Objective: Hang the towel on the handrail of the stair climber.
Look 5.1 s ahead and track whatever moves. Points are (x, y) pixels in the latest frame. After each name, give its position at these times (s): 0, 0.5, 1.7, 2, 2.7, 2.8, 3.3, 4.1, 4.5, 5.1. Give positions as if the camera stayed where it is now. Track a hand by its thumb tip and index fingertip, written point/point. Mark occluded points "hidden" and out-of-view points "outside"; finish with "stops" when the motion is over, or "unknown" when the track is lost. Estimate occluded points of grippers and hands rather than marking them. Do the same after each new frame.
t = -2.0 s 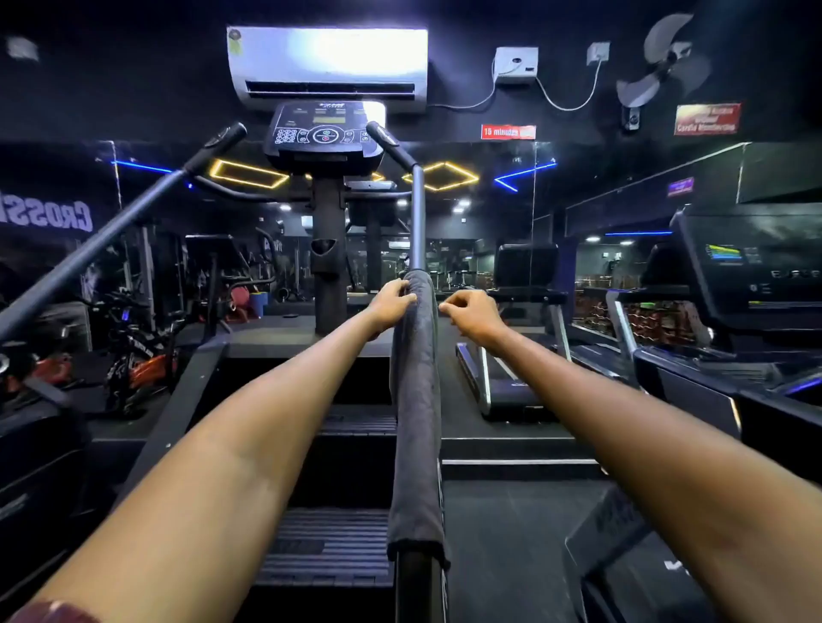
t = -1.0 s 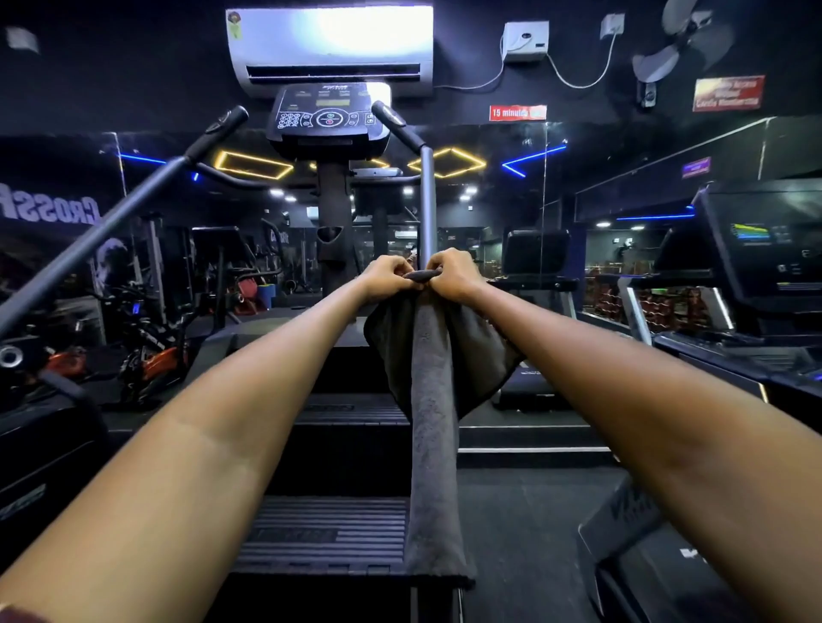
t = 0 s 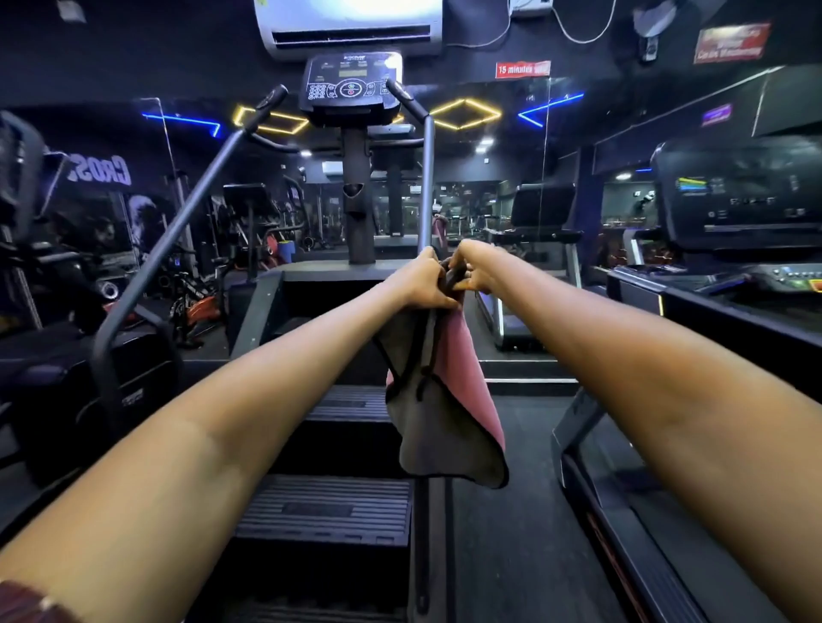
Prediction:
pink and grey towel: (443, 385) (447, 512) outside outside outside outside outside outside outside outside
left hand: (458, 306)/(437, 298) (406, 429)/(369, 434) (397, 528)/(383, 482) (373, 536)/(372, 479) (375, 491)/(387, 453) (378, 489)/(384, 462) (452, 494)/(460, 432) (387, 375)/(388, 365) (327, 555)/(361, 535) outside
right hand: (455, 262)/(452, 260) (477, 375)/(474, 370) (600, 457)/(605, 478) (571, 459)/(554, 478) (566, 496)/(638, 533) (569, 493)/(621, 515) (521, 525)/(528, 434) outside outside outside

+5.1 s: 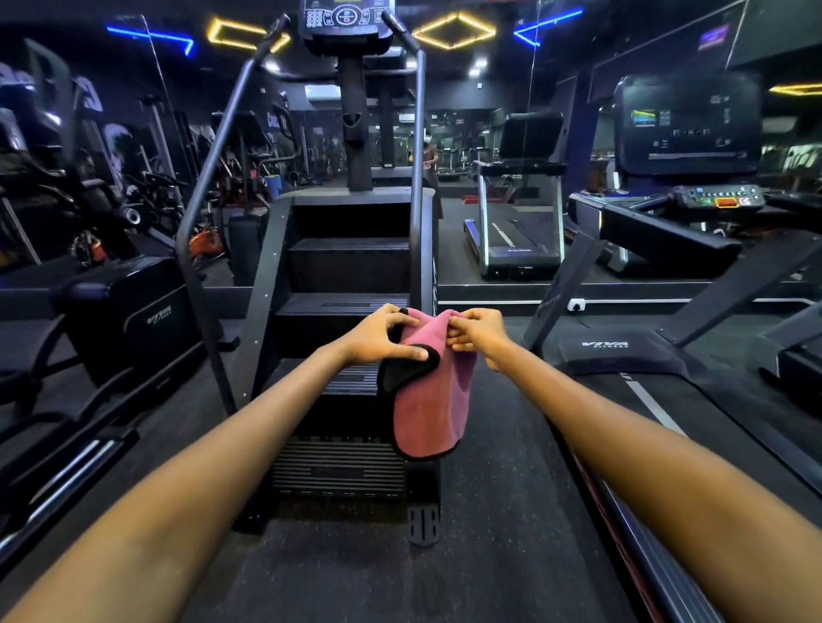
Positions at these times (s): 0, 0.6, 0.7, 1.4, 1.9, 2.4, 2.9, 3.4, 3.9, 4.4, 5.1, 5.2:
pink and grey towel: (429, 383) (418, 383) (427, 383) (438, 388) (457, 415) (448, 406) (440, 397) (449, 415) (443, 426) (447, 423) (404, 415) (399, 412)
left hand: (420, 356)/(420, 331) (399, 327)/(401, 340) (403, 330)/(401, 342) (437, 349)/(431, 359) (446, 364)/(443, 380) (428, 359)/(421, 371) (322, 373)/(329, 365) (334, 390)/(345, 381) (442, 385)/(439, 378) (438, 379)/(439, 372) (379, 348)/(392, 355) (360, 350)/(373, 357)
right hand: (449, 319)/(453, 325) (431, 343)/(436, 345) (440, 327)/(443, 342) (453, 311)/(456, 318) (454, 325)/(456, 332) (473, 333)/(474, 342) (559, 375)/(568, 367) (562, 387)/(558, 384) (444, 385)/(455, 384) (471, 386)/(465, 371) (440, 440)/(452, 423) (454, 430)/(457, 420)

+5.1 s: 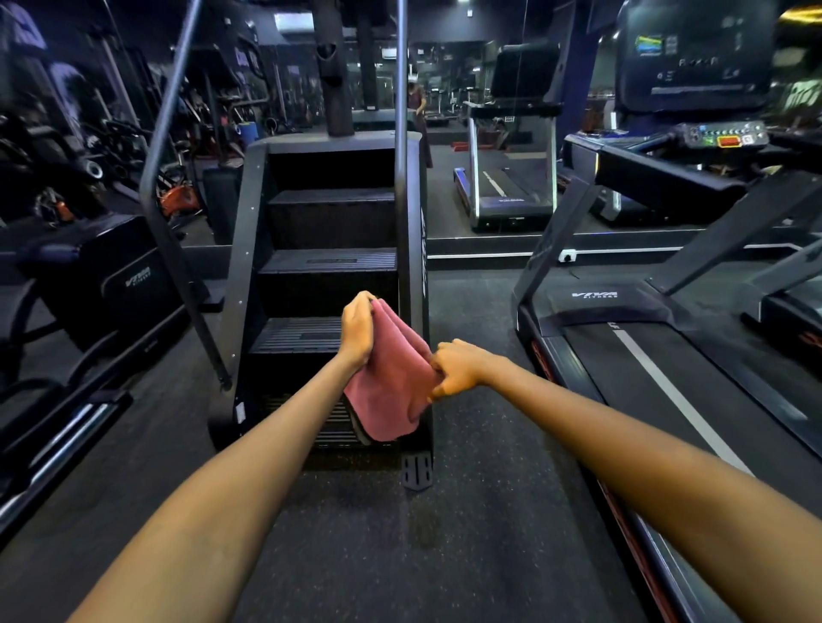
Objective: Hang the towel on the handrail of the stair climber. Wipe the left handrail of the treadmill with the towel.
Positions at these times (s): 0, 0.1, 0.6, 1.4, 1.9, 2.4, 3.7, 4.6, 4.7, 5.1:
pink and grey towel: (392, 372) (386, 369) (410, 374) (433, 376) (417, 367) (447, 392) outside outside outside outside
left hand: (363, 304)/(377, 311) (343, 307)/(358, 314) (340, 331)/(345, 327) (432, 332)/(430, 323) (398, 323)/(397, 319) (433, 327)/(434, 325) outside outside outside outside
right hand: (429, 396)/(441, 379) (443, 385)/(447, 375) (438, 334)/(446, 320) (470, 338)/(475, 352) (496, 334)/(503, 336) (442, 362)/(450, 353) outside outside outside outside

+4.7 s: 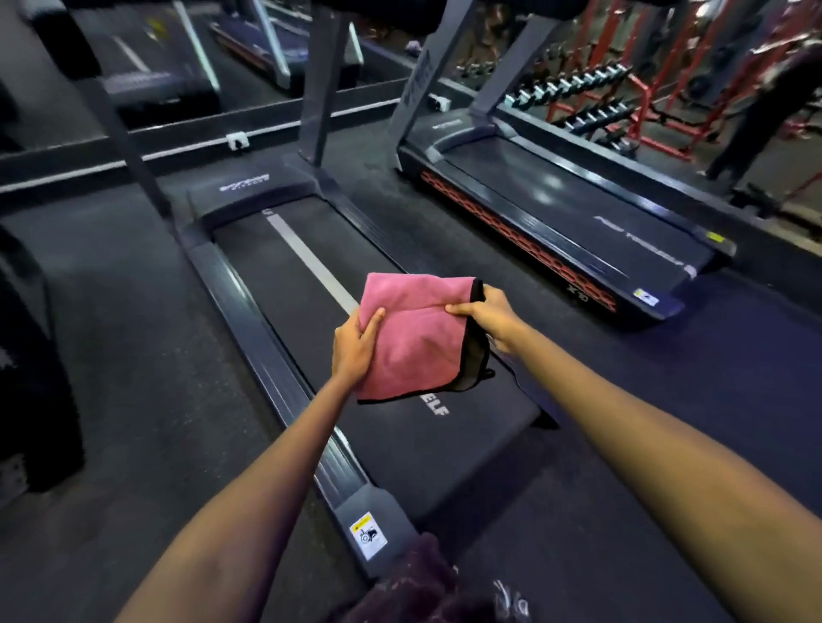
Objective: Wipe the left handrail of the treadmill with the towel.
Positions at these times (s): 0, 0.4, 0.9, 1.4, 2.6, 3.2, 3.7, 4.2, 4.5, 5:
pink and grey towel: (420, 337) (398, 260) (365, 117) outside outside outside outside (84, 2) outside outside
left hand: (384, 307)/(383, 317) (356, 226)/(360, 243) (317, 93)/(323, 110) outside (9, 1)/(15, 13) outside/(7, 15) outside/(39, 9) (81, 15)/(33, 9) (78, 3)/outside outside
right hand: (444, 305)/(450, 288) (412, 225)/(415, 216) (375, 91)/(374, 87) outside outside outside outside outside outside outside

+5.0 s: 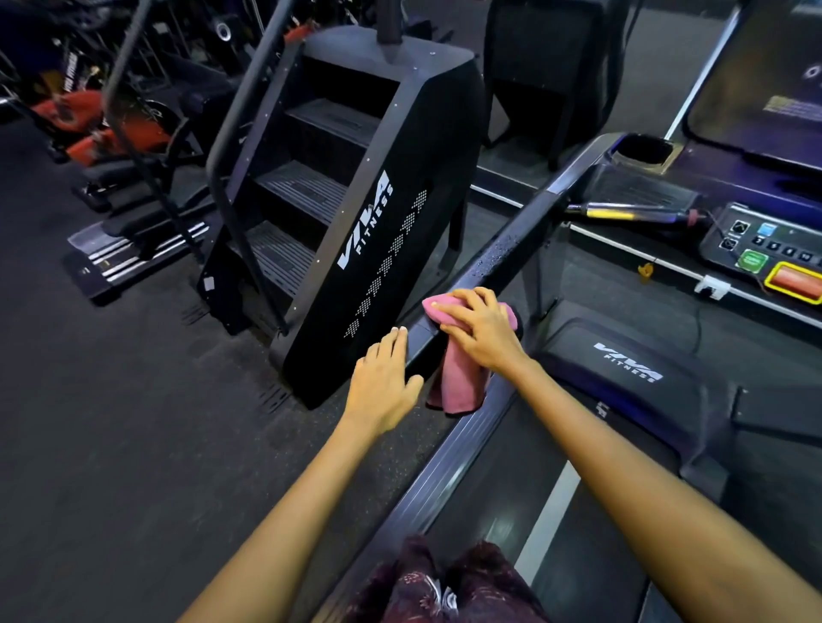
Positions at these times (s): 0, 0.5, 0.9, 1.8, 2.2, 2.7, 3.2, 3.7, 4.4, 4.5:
pink and grey towel: (467, 347) (408, 402) (402, 408) (391, 427) (396, 418) (423, 386) (418, 398) (418, 392) (451, 358) (450, 354)
left hand: (414, 368)/(401, 326) (404, 354)/(411, 335) (432, 347)/(435, 320) (421, 329)/(430, 314) (422, 332)/(431, 316) (430, 339)/(434, 315) (431, 339)/(433, 316) (431, 337)/(433, 315) (442, 352)/(437, 313) (443, 345)/(436, 316)
right hand: (440, 320)/(438, 305) (409, 374)/(433, 347) (413, 377)/(430, 352) (420, 381)/(442, 362) (423, 379)/(441, 360) (448, 347)/(459, 334) (421, 374)/(447, 346) (433, 361)/(447, 349) (474, 316)/(487, 305) (469, 314)/(483, 308)

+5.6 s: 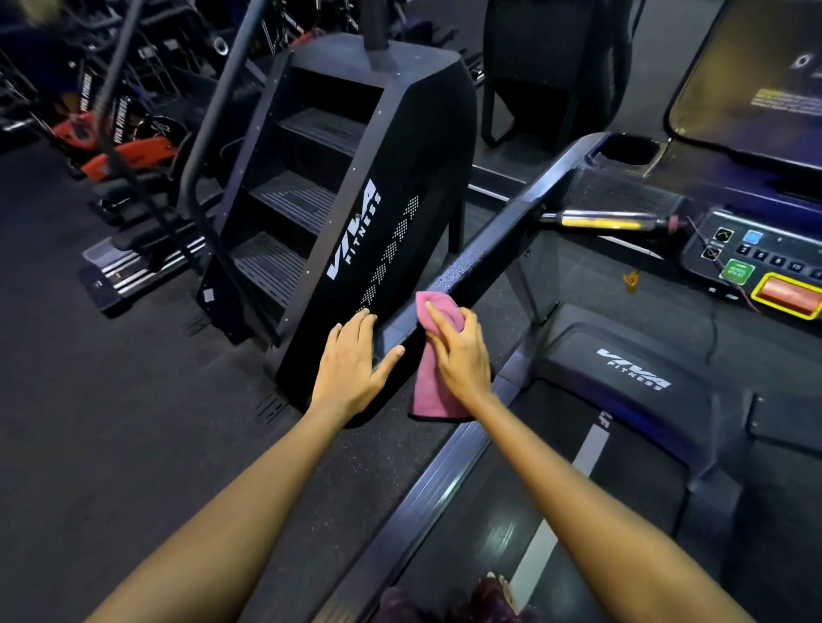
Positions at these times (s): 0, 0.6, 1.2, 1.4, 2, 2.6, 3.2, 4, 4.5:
pink and grey towel: (441, 356) (471, 333) (446, 339) (450, 361) (465, 331) (470, 328) (473, 326) (481, 307) (480, 311)
left hand: (400, 345)/(371, 318) (404, 348)/(372, 308) (402, 347)/(367, 304) (404, 349)/(367, 305) (410, 357)/(368, 308) (421, 356)/(387, 332) (450, 337)/(412, 286) (458, 346)/(422, 281) (460, 347)/(415, 276)
right hand: (432, 324)/(434, 298) (446, 294)/(444, 282) (407, 311)/(402, 301) (425, 331)/(407, 317) (438, 302)/(429, 293) (444, 302)/(435, 289) (459, 287)/(450, 273) (464, 280)/(452, 267) (455, 281)/(439, 270)

